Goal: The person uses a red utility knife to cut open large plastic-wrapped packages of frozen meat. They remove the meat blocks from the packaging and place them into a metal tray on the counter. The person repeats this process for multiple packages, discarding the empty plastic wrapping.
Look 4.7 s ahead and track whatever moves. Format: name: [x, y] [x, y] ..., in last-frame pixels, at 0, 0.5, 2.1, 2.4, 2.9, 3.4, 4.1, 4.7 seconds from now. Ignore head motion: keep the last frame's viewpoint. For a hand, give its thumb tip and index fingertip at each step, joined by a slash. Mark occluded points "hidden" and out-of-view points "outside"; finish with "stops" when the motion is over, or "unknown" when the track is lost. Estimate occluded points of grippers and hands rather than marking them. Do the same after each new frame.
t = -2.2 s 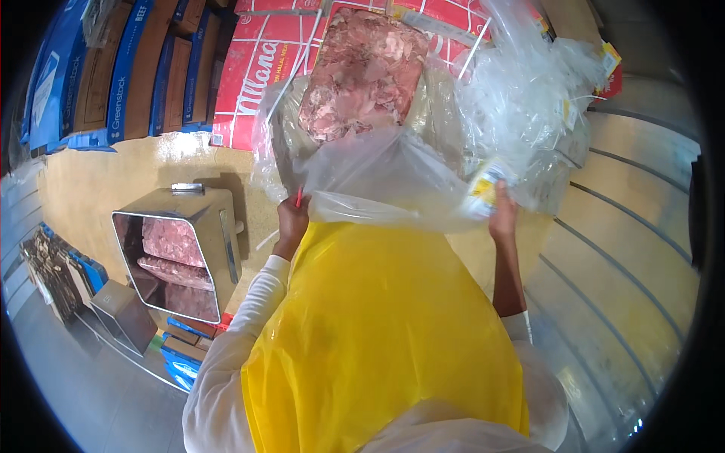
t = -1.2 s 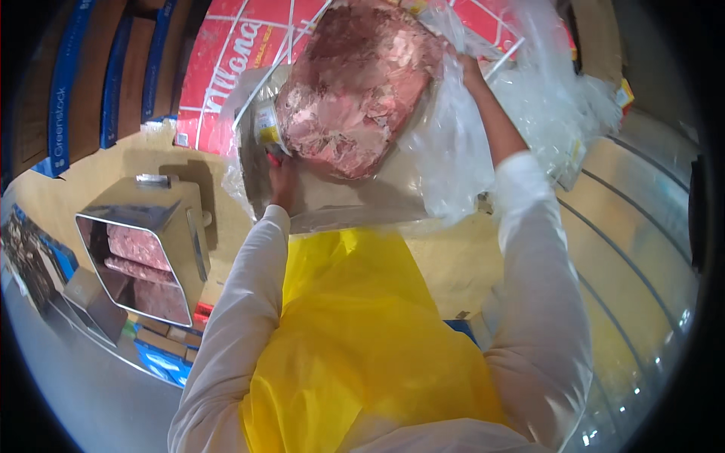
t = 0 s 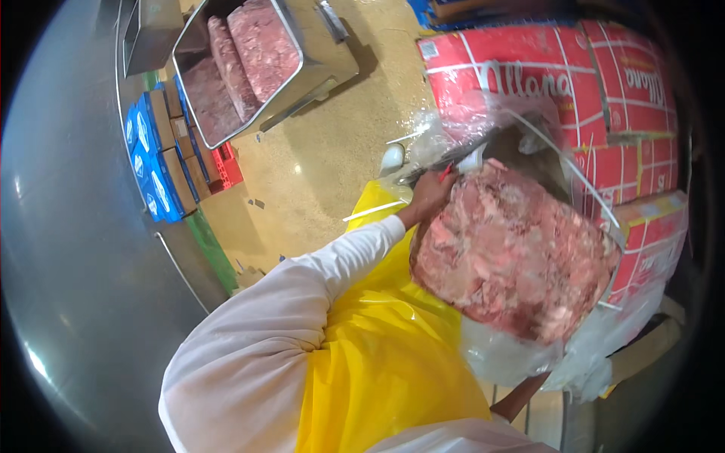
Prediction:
red utility knife: [446, 173] [266, 178] [399, 177] [421, 216] [582, 386] [412, 124] hidden hidden
frozen meat block: [512, 251] [398, 165] [233, 37] stops
clear plastic liner with label: [510, 353] [502, 289] [477, 345] [491, 353] [479, 261] [493, 405] [462, 428] [510, 341]
clear plastic outer wrap: [453, 134] hidden [469, 177] [467, 169] [551, 172] [543, 343] [463, 393] [500, 335]
brown cardboard box tray: [527, 159] [527, 159] [527, 159] [527, 159] [527, 159] [481, 198] [597, 245] hidden
left hand: [452, 174]/[445, 191] [269, 174]/[287, 173] [393, 177]/[409, 176] [412, 212]/[416, 208] [583, 383]/[594, 368] [419, 132]/[414, 116] unknown
right hand: [577, 296]/[582, 291] [550, 184]/[551, 160] [475, 412]/[482, 407] [501, 395]/[504, 399] [558, 258]/[570, 245] outside/[509, 450] outside [547, 377]/[553, 361]

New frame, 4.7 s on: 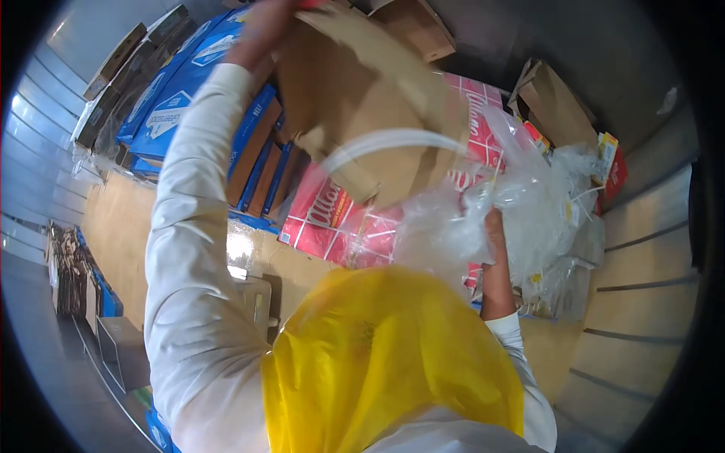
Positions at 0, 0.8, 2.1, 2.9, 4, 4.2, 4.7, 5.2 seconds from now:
red utility knife: [308, 3] hidden [443, 230] [489, 257] [451, 147] [445, 134] hidden hidden
clear plastic liner with label: [447, 232] [464, 263] [581, 213] [506, 239] [525, 218] [525, 218] hidden hidden
clear plastic outer wrap: [419, 232] [431, 246] [540, 219] [493, 219] [511, 187] [511, 187] hidden hidden
red Allana box lid: hidden hidden [464, 139] [464, 139] [464, 139] [462, 146] [463, 168] [420, 183]
clear plastic wrap with white straps: hidden hidden hidden hidden [486, 135] [475, 139] [467, 155] [430, 169]
left hand: [286, 21]/outside [298, 164]/[296, 155] [454, 228]/[453, 234] [492, 257]/[490, 261] [442, 153]/[440, 148] [444, 138]/[440, 130] [446, 131]/[439, 125] [397, 131]/[392, 122]
right hand: [484, 199]/[473, 198] [515, 258]/[511, 257] [638, 197]/[631, 193] [515, 230]/[522, 231] [481, 176]/[488, 168] [492, 150]/[501, 144] [500, 154]/[501, 160] [458, 178]/[466, 185]

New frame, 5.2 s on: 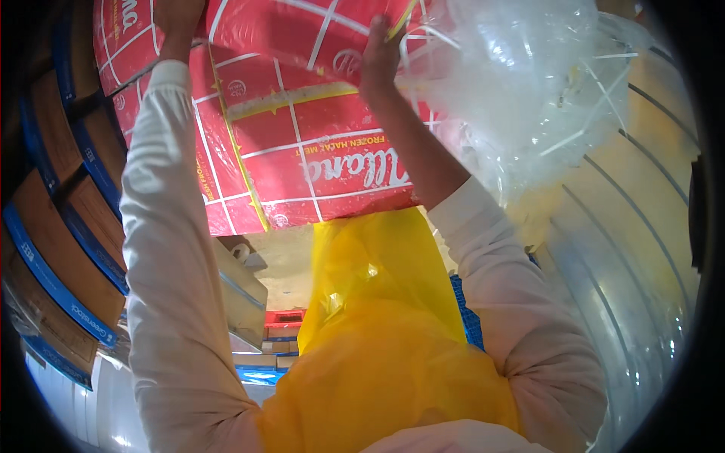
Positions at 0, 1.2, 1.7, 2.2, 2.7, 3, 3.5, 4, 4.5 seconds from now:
red utility knife: hidden hidden [230, 198] [229, 175] [351, 192] [287, 180] [374, 211] [252, 180] [331, 237]
red Allana box lid: [300, 32] [296, 99] [306, 99] [313, 100] [304, 117] [313, 116] [306, 138] [301, 104] [321, 113]
clear plastic wrap with white straps: [300, 32] [299, 104] [287, 115] [286, 149] [337, 142] [399, 155] [432, 134] [370, 190] [384, 210]
left hand: outside outside [224, 213]/[222, 213] [231, 192]/[228, 189] [347, 191]/[341, 194] [289, 186]/[277, 187] [376, 230]/[369, 226] [264, 196]/[256, 193] [338, 248]/[337, 247]
right hand: [379, 18]/[401, 18] [438, 104]/[420, 104] [298, 70]/[290, 51] [297, 136]/[299, 112] [312, 104]/[328, 90] [403, 123]/[413, 114] [454, 105]/[462, 101] [296, 212]/[280, 188] [400, 233]/[398, 228]

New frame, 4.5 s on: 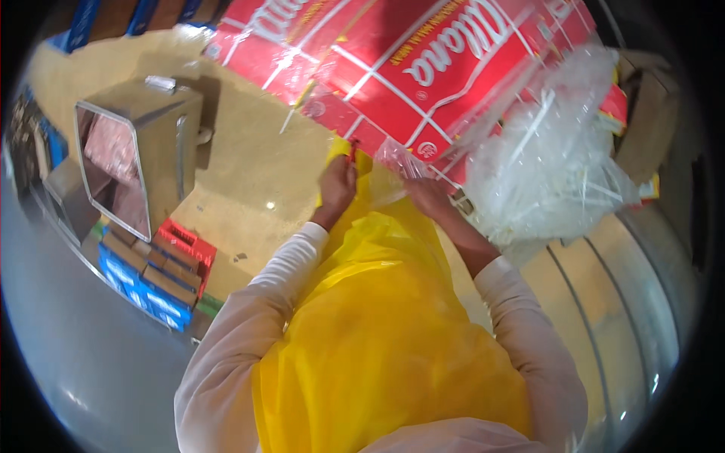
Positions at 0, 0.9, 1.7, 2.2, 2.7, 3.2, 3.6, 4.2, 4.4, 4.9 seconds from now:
red utility knife: [352, 151] [399, 48] [372, 120] outside outside outside outside [455, 89] [491, 93] [375, 90]
red Allana box lid: [436, 62] [437, 40] [424, 36] [458, 40] [443, 38] [443, 38] [447, 40] [460, 50] stops
clear plastic wrap with white straps: [408, 162] [426, 143] [438, 95] [414, 38] [363, 60] [355, 92] [394, 92] stops
left hand: [352, 164]/[347, 164] [385, 51]/[384, 44] [365, 100]/[367, 107] outside outside outside [376, 14]/[365, 14] [444, 98]/[439, 94] [479, 97]/[481, 92] [367, 97]/[366, 96]
right hand: [402, 191]/[401, 188] [428, 142]/[422, 149] [491, 49]/[518, 42] [398, 20]/[424, 19] [336, 56]/[336, 66] [319, 121]/[327, 122] [470, 117]/[481, 107] [440, 165]/[436, 169] [477, 173]/[468, 176] [467, 161]/[483, 175]

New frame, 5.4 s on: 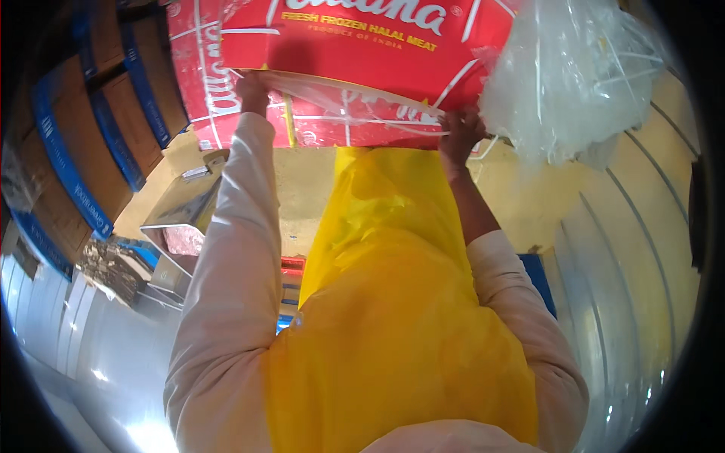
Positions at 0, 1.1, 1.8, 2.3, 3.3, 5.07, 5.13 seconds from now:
red utility knife: hidden [252, 159] [250, 149] [249, 142] hidden [262, 131] [260, 131]
red Allana box lid: [362, 34] [372, 72] [374, 77] [381, 76] [320, 44] hidden hidden
clear plastic wrap with white straps: [340, 100] [367, 154] [367, 154] [367, 154] [367, 154] [367, 154] [358, 56]
left hand: [253, 70]/[240, 70] [259, 182]/[263, 187] [265, 134]/[272, 119] [255, 146]/[261, 133] [319, 214]/[320, 212] [249, 138]/[242, 117] [249, 138]/[244, 120]
right hand: [441, 121]/[447, 118] [496, 160]/[492, 159] [474, 126]/[453, 114] [484, 124]/[459, 110] [483, 177]/[360, 107] [397, 80]/[390, 49] [399, 69]/[397, 36]

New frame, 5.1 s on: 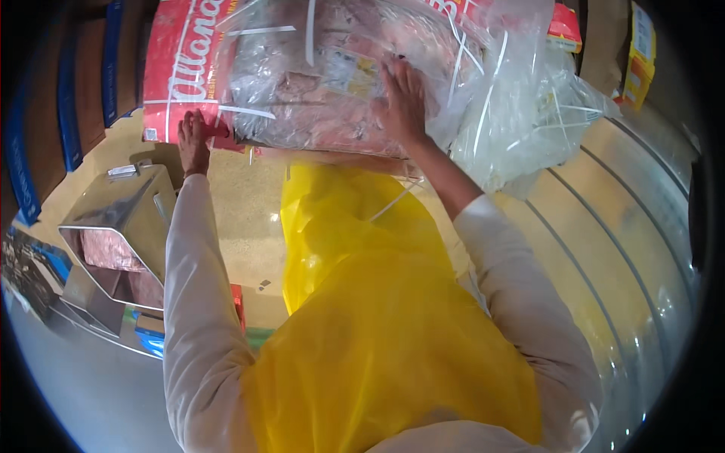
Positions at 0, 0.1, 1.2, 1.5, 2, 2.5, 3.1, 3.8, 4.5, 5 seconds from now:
red utility knife: [215, 131] [213, 131] outside hidden [410, 74] [352, 87] [279, 111] [360, 158] [374, 122] [431, 146]
clear plastic wrap with white straps: [340, 68] [338, 71] [412, 65] [382, 57] [448, 76] [419, 76] [369, 70] [400, 114] [391, 86] [461, 104]
right hand: [381, 100]/[387, 70] [384, 90]/[393, 60] [562, 12]/[577, 8] [375, 82]/[373, 69] [562, 7]/[553, 5] [483, 134]/[479, 129] [410, 84]/[411, 71] [511, 82]/[516, 80] [402, 76]/[398, 53] [500, 67]/[491, 60]

